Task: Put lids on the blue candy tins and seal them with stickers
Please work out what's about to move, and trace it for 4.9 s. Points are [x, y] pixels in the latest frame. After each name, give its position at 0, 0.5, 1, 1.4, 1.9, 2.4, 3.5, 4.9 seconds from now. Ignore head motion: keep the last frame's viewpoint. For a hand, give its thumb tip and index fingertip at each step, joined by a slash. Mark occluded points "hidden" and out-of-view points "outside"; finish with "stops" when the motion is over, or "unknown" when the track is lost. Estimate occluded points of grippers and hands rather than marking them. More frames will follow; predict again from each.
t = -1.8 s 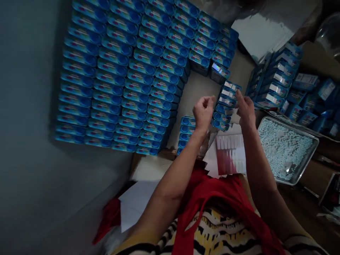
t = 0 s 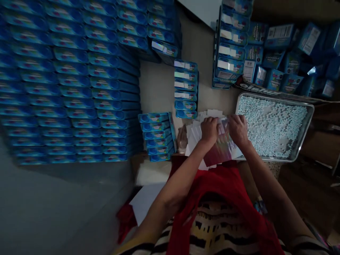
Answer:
glossy sticker sheet: [219, 142] [219, 145] [217, 145] [213, 144] stops
small seal sticker: hidden hidden hidden [197, 130] [177, 124] [173, 104] [176, 104] [176, 104]
left hand: [218, 125]/[220, 121] [218, 122]/[219, 124] [215, 119]/[219, 124] [195, 126]/[194, 126] [179, 117]/[182, 120] [168, 101]/[169, 101] [171, 103]/[172, 94] [175, 115]/[174, 118]
right hand: [231, 122]/[227, 117] [225, 133]/[221, 125] [224, 141]/[227, 143] [205, 131]/[211, 134] [185, 123]/[193, 126] [185, 101]/[189, 105] [191, 101]/[201, 103] [176, 120]/[186, 111]

